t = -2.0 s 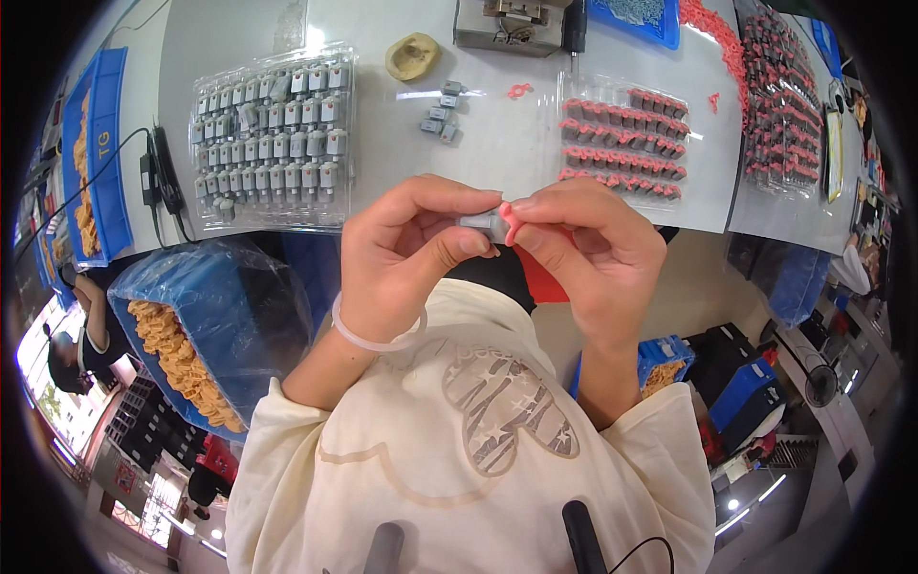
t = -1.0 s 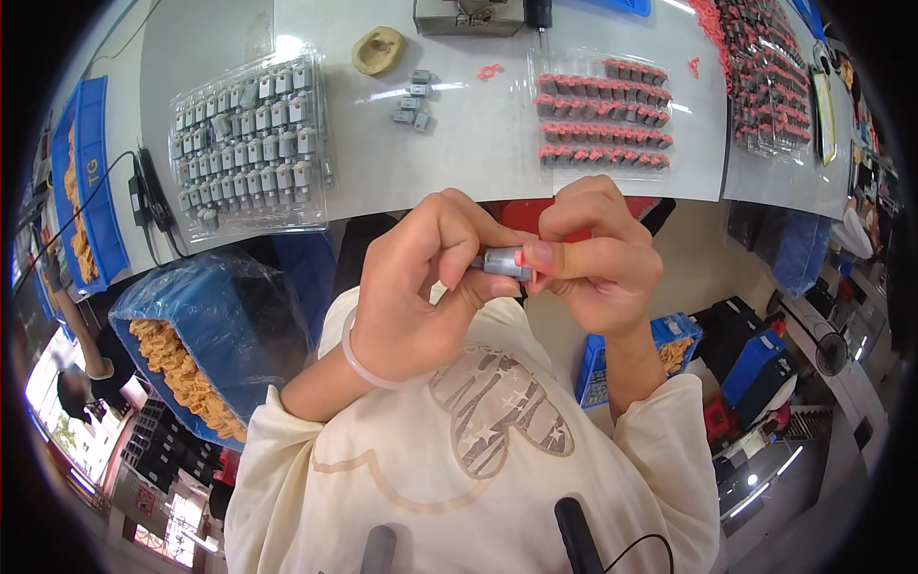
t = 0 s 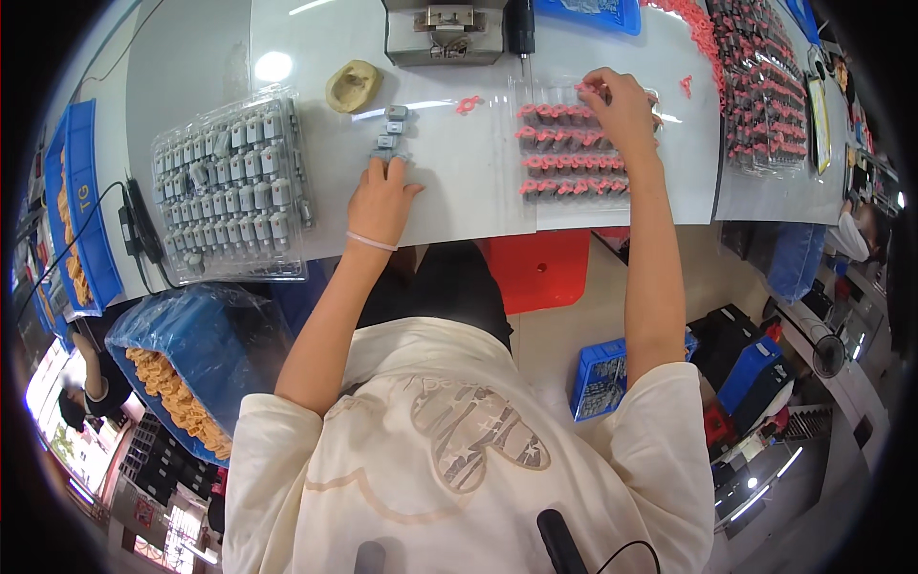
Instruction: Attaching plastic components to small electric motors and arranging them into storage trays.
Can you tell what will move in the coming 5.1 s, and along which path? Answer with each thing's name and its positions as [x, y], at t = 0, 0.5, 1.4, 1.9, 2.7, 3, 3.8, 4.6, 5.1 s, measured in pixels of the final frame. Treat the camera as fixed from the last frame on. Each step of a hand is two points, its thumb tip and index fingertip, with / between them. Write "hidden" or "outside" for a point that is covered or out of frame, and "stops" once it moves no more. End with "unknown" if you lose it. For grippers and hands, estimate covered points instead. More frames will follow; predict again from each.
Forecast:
small grey motor: [402, 159] [404, 169] [370, 212] [388, 256] [388, 358] [434, 339] [577, 94] hidden hidden
small grey motor: [382, 155] [382, 155] [382, 155] [382, 155] [382, 155] [382, 155] [382, 155] [375, 160] [366, 171]
pink plastic motor clip: [468, 105] [468, 105] [452, 167] [435, 242] [425, 335] [463, 326] [578, 88] hidden hidden
pink plastic motor clip: hidden hidden hidden hidden hidden hidden hidden [686, 94] [694, 111]
left hand: [418, 187]/[401, 168] [414, 181]/[394, 166] [382, 213]/[393, 178] [405, 254]/[408, 217] [425, 343]/[427, 303] [456, 329]/[457, 298] [401, 167]/[374, 142] [381, 162]/[374, 145] [378, 173]/[378, 166]
right hand: [590, 93]/[596, 80] [599, 82]/[598, 73] [481, 104]/[479, 94] [456, 242]/[446, 205] [446, 356]/[440, 315] [462, 353]/[463, 316] [583, 86]/[581, 69] [683, 98]/[682, 86] [692, 103]/[695, 100]

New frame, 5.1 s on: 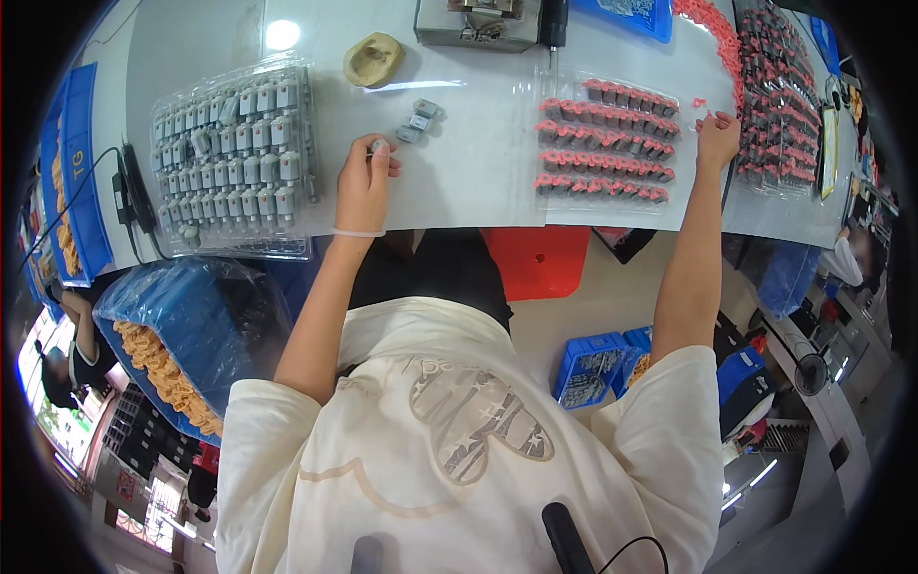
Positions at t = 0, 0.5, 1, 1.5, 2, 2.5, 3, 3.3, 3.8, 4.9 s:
small grey motor: [379, 148] [434, 205] [441, 241] [448, 242] [456, 269] [463, 274] [471, 287] [479, 285] [504, 319] [497, 227]
pink plastic motor clip: [710, 122] [554, 157] [501, 199] [467, 226] [474, 254] [506, 260] [482, 266] [502, 279] [525, 311] [512, 214]
left hand: [391, 151]/[391, 143] [436, 222]/[435, 187] [460, 272]/[447, 208] [448, 256]/[453, 212] [445, 274]/[443, 230] [447, 281]/[442, 247] [454, 293]/[455, 260] [462, 297]/[460, 267] [482, 340]/[481, 308] [474, 199]/[477, 184]
right hand: [709, 114]/[712, 111] [568, 163]/[567, 135] [513, 213]/[517, 201] [490, 244]/[486, 230] [471, 298]/[478, 253] [493, 299]/[502, 263] [502, 312]/[500, 308] [497, 313]/[512, 286] [500, 332]/[521, 331] [520, 228]/[516, 203]

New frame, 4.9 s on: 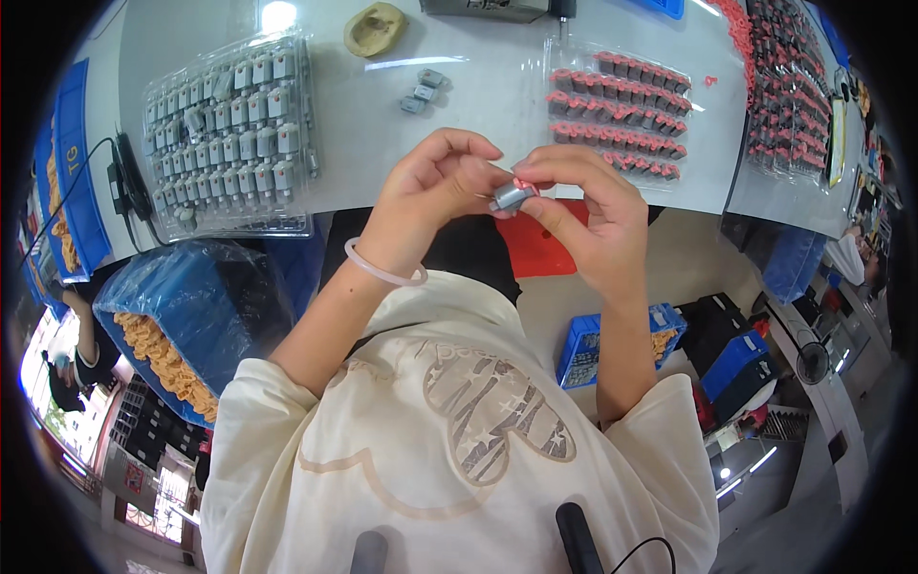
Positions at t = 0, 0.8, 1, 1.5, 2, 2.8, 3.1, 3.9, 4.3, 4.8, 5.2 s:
small grey motor: [509, 198] [615, 67] [615, 67] hidden hidden hidden hidden hidden hidden hidden hidden
small grey motor: [412, 105] [413, 112] [412, 117] [413, 159] [454, 210] [452, 308] [448, 316] [455, 400] [466, 243] [561, 122] [582, 61]
pink plastic motor clip: [525, 185] [616, 59] [616, 59] hidden hidden hidden hidden hidden hidden hidden hidden
pink plastic motor clip: [709, 80] [709, 80] [709, 80] [703, 108] [518, 173] [469, 286] [481, 289] [521, 354] [492, 233] [551, 111] [573, 48]
left hand: [487, 167]/[489, 152] [422, 123]/[407, 103] [420, 129]/[407, 112] [432, 173]/[422, 153] [461, 227]/[468, 183] [476, 296]/[481, 242] [476, 306]/[481, 253] [500, 368]/[435, 377] [485, 247]/[448, 207] [451, 153]/[452, 131] [444, 122]/[440, 97]
right hand: [536, 199]/[532, 171] [635, 56]/[632, 37] [709, 83]/[713, 67] [705, 112]/[708, 104] [544, 167]/[543, 146] [520, 275]/[520, 257] [502, 294]/[513, 282] [480, 380]/[508, 351] [484, 289]/[493, 210] [562, 136]/[564, 111] [584, 60]/[587, 47]

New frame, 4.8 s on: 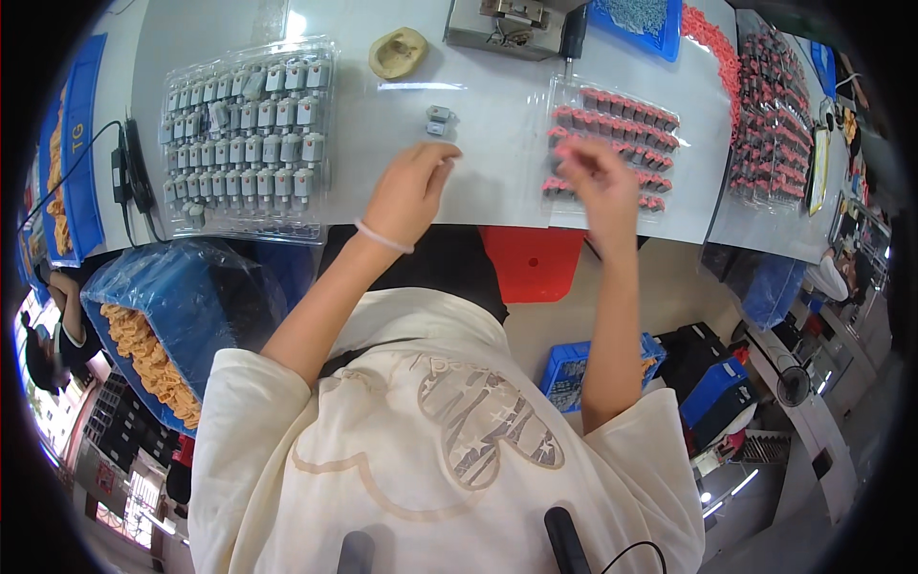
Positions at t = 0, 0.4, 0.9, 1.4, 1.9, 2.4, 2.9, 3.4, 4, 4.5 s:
small grey motor: [564, 158] [582, 101] hidden hidden hidden hidden hidden hidden hidden hidden
small grey motor: [436, 128] [433, 125] [426, 140] [417, 147] [433, 151] [413, 126] [465, 200] [470, 257] [448, 207] [448, 264]
pink plastic motor clip: [564, 149] [580, 94] hidden hidden hidden hidden hidden hidden hidden hidden
pink plastic motor clip: hidden hidden hidden hidden [688, 74] [687, 103] [560, 214] [505, 271] [528, 242] [499, 294]
left hand: [459, 179]/[461, 159] [451, 149]/[450, 125] [432, 150]/[428, 132] [424, 170]/[440, 150] [427, 164]/[434, 147] [411, 136]/[408, 139] [461, 200]/[475, 177] [466, 278]/[461, 209] [428, 224]/[451, 152] [448, 296]/[441, 213]
right hand: [561, 169]/[564, 147] [583, 99]/[586, 87] [654, 87]/[655, 74] [691, 50]/[693, 33] [684, 73]/[692, 73] [693, 104]/[694, 105] [585, 211]/[580, 191] [522, 281]/[524, 262] [544, 247]/[543, 216] [524, 291]/[531, 286]

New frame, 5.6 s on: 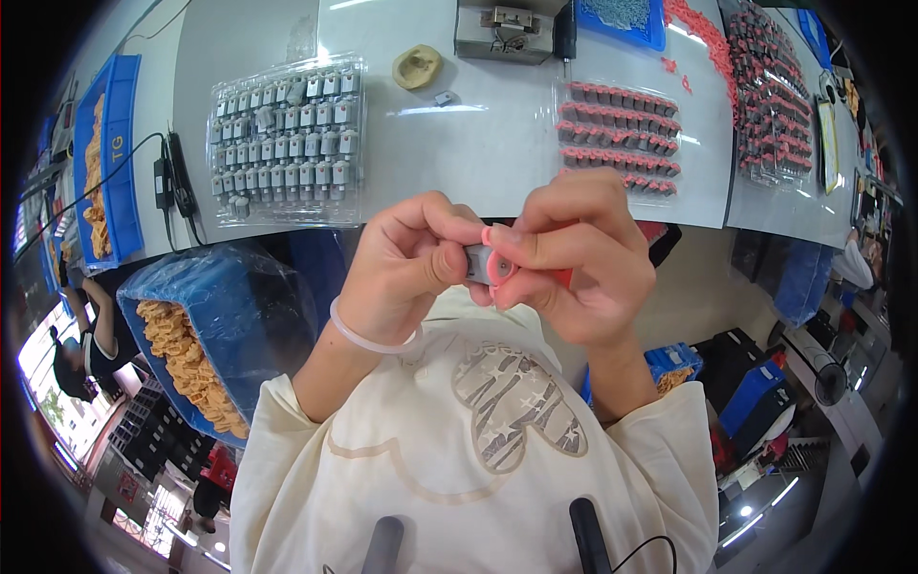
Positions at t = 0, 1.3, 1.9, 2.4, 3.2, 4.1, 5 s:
small grey motor: [482, 264] [505, 175] [572, 88] hidden hidden hidden hidden
small grey motor: [445, 98] [445, 98] [445, 98] [440, 106] [330, 203] hidden hidden
pink plastic motor clip: [499, 264] [515, 169] [570, 83] hidden hidden hidden hidden
left hand: [459, 258]/[473, 239] [474, 191]/[456, 154] [432, 210]/[437, 193] [408, 220]/[413, 203] [275, 210]/[278, 196] [420, 184]/[424, 165] [418, 297]/[422, 280]
right hand: [494, 312]/[506, 248] [522, 177]/[519, 155] [568, 88]/[571, 79] [455, 117]/[445, 104] [358, 203]/[356, 187] [597, 243]/[609, 226] [506, 302]/[518, 281]

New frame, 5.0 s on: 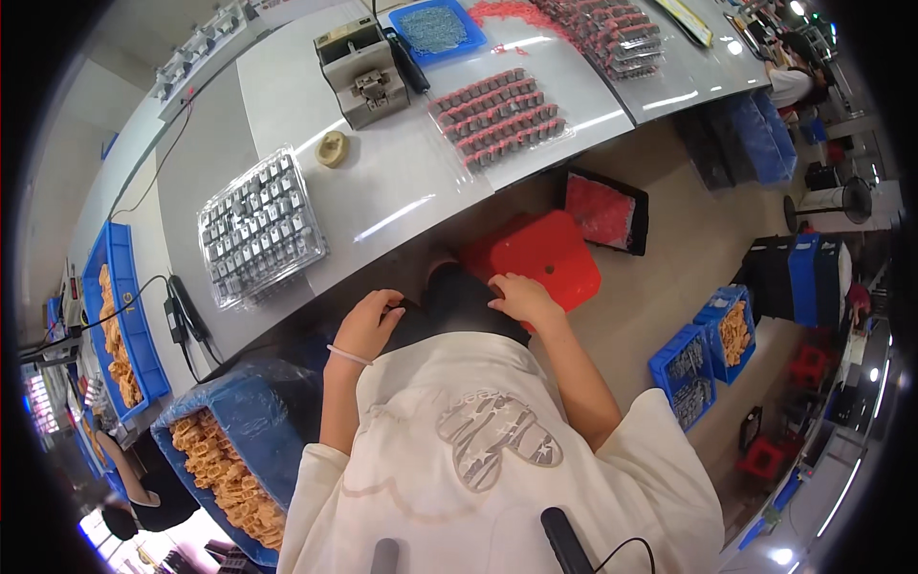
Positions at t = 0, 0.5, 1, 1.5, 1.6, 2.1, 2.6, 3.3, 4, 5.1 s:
clear tray of pink-capped motors: [496, 121] [496, 121] [496, 121] [497, 121] [495, 119] [496, 123] [502, 78] [613, 2] [617, 22] [613, 5]
left hand: [401, 313]/[399, 299] [431, 301]/[431, 288] [443, 216]/[440, 204] [428, 149]/[437, 157] [430, 149]/[439, 157] [436, 149]/[440, 157] [436, 104]/[442, 111] outside/[575, 4] [582, 14]/[583, 22] [493, 120]/[496, 126]
right hand: [496, 302]/[497, 281] [535, 310]/[540, 289] [568, 131]/[573, 123] [543, 97]/[538, 112] [540, 102]/[533, 113] [544, 107]/[533, 111] [548, 71]/[538, 75] outside/[646, 4] [645, 9]/[641, 15] [573, 30]/[571, 20]

